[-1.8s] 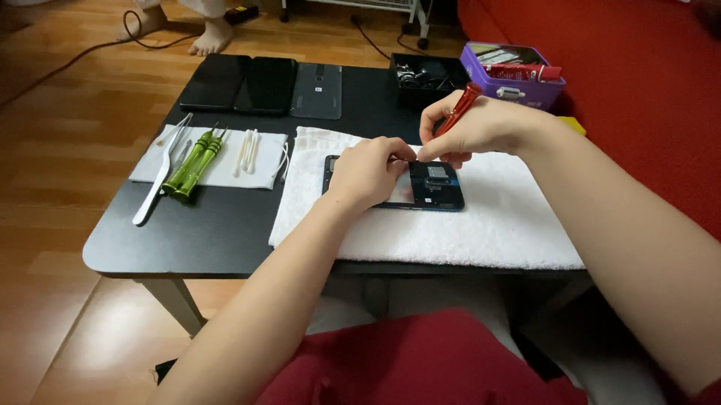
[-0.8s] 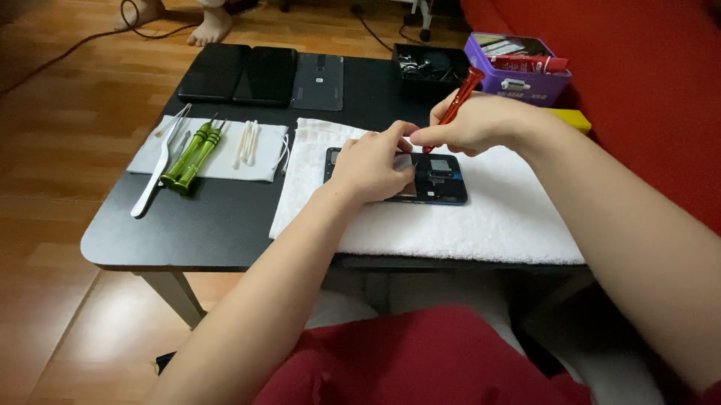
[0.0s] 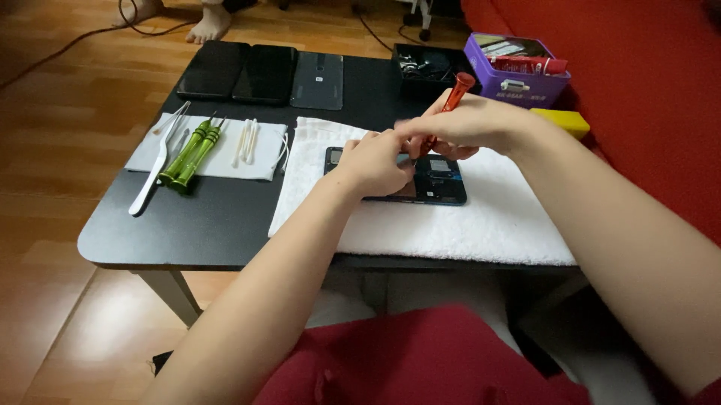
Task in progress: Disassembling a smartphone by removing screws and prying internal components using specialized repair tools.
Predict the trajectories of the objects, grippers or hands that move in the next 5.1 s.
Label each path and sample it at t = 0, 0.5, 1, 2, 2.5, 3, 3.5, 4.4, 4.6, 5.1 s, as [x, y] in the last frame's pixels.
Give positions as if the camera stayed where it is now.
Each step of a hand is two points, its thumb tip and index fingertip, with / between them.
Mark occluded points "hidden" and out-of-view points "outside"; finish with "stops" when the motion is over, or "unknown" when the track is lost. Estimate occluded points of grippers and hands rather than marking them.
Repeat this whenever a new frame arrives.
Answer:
right hand: [400, 145]/[412, 159] [420, 157]/[432, 154] [439, 159]/[424, 155] [420, 158]/[425, 151] [438, 162]/[423, 163] [418, 147]/[423, 157] [418, 149]/[438, 151] [417, 152]/[418, 158] [413, 128]/[420, 151] [416, 151]/[427, 149]

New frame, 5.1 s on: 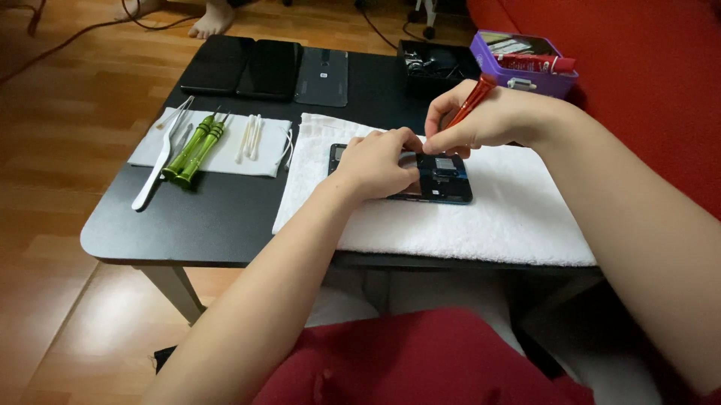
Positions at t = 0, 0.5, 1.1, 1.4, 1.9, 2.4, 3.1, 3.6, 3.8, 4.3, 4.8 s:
red precision screwdriver: [461, 115] [459, 119] [457, 113] [461, 114] [460, 120] [458, 117] [447, 112] [446, 105] [445, 107] [447, 107] [457, 104]
left hand: [417, 174]/[420, 148] [416, 174]/[423, 150] [413, 172]/[419, 148] [412, 173]/[421, 144] [411, 171]/[425, 154] [413, 170]/[422, 160] [411, 172]/[418, 165] [413, 173]/[417, 169] [413, 174]/[418, 169] [414, 174]/[420, 170] [412, 171]/[415, 150]
right hand: [421, 151]/[433, 148] [436, 167]/[428, 163] [409, 133]/[424, 150] [420, 144]/[446, 153] [430, 157]/[434, 151] [446, 153]/[433, 159] [444, 156]/[426, 156] [440, 150]/[427, 153] [441, 150]/[427, 153] [441, 150]/[427, 152] [446, 146]/[429, 146]

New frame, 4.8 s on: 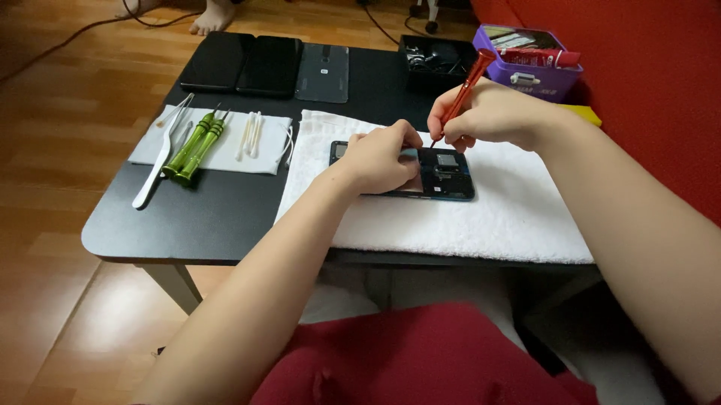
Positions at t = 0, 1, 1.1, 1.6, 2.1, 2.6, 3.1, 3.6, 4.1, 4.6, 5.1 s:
red precision screwdriver: [460, 99] [504, 181] stops
metal tweezers: [163, 151] [170, 141] [169, 142] [161, 115] [422, 103] [566, 155] [545, 163] [533, 158] [530, 136] [521, 124] [513, 112]
left hand: [414, 167]/[417, 146] [172, 152]/[169, 146] [171, 153]/[166, 148] [150, 110]/[162, 134] [415, 97]/[412, 106] [398, 123]/[407, 124] [412, 169]/[415, 129] [414, 165]/[421, 140] [415, 164]/[421, 142] [412, 162]/[422, 144] [412, 168]/[420, 142]
right hand: [448, 141]/[431, 142] [492, 152]/[471, 144] [491, 151]/[467, 148] [453, 154]/[433, 145] [404, 145]/[421, 78] [505, 141]/[502, 144] [491, 169]/[489, 160] [492, 172]/[476, 166] [489, 157]/[473, 155] [481, 143]/[468, 150] [469, 139]/[461, 140]

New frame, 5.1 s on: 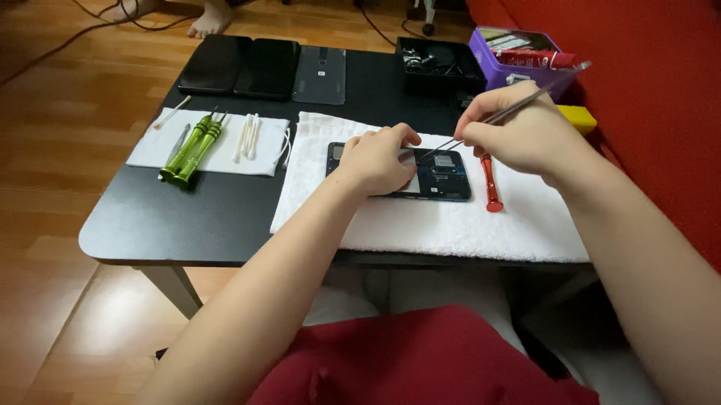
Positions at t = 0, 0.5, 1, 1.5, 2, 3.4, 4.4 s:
red precision screwdriver: [490, 179] [490, 179] [490, 179] [490, 179] [490, 179] [462, 112] [460, 122]
metal tweezers: [506, 111] [512, 188] [529, 189] [507, 159] hidden [154, 155] [154, 155]
left hand: [408, 169]/[416, 142] [410, 170]/[415, 142] [411, 167]/[418, 155] [425, 150]/[423, 155] [300, 110]/[297, 106] [378, 144]/[382, 130] [406, 159]/[411, 154]
right hand: [464, 139]/[456, 140] [476, 184]/[468, 174] [490, 183]/[486, 173] [501, 141]/[494, 134] [493, 146]/[470, 111] [444, 106]/[442, 125] [422, 105]/[435, 156]

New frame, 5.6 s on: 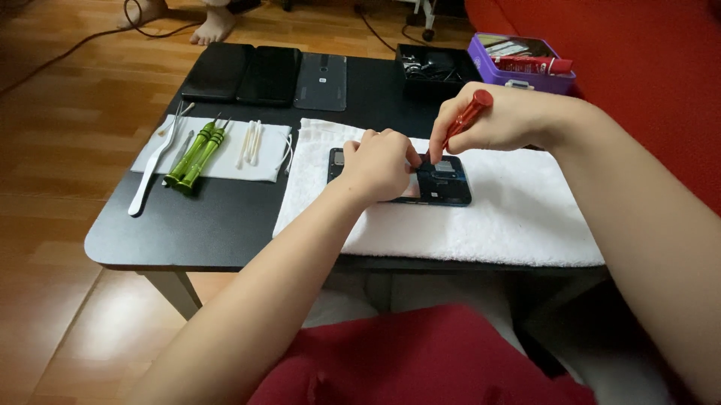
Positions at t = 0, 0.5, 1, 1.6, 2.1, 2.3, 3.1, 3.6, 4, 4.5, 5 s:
red precision screwdriver: [461, 123] [487, 121] [480, 186] [470, 191] [477, 165] [480, 163] [483, 175] stops
left hand: [404, 173]/[415, 169] [408, 171]/[416, 169] [428, 166]/[417, 153] [423, 172]/[418, 162] [422, 175]/[418, 167] [424, 172]/[417, 167] [422, 153]/[418, 153] [450, 138]/[445, 141] [452, 144]/[455, 139] [431, 161]/[432, 156] [430, 164]/[432, 162]
right hand: [450, 157]/[429, 162] [467, 148]/[451, 141] [470, 189]/[450, 179] [479, 173]/[448, 171] [466, 174]/[460, 154] [468, 171]/[461, 157] [439, 170]/[436, 162] [450, 143]/[435, 150] [455, 145]/[450, 153] [515, 155]/[514, 156] [592, 188]/[589, 181]

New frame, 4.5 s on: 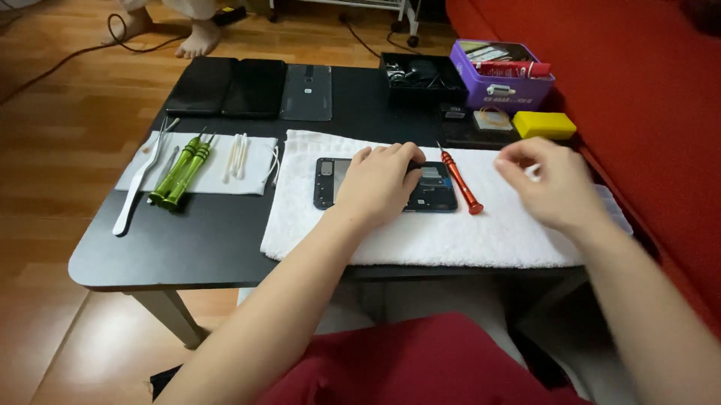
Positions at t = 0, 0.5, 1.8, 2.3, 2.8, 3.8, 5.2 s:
left hand: [417, 170]/[418, 164] [416, 173]/[418, 170] [418, 171]/[424, 164] [420, 174]/[426, 169] [427, 169]/[432, 162] [424, 171]/[427, 165] [403, 163]/[409, 164]
right hand: [498, 161]/[498, 162] [575, 190]/[572, 183] [426, 167]/[424, 171] [429, 179]/[422, 179] [433, 171]/[432, 168] [438, 163]/[433, 172] [556, 178]/[556, 177]

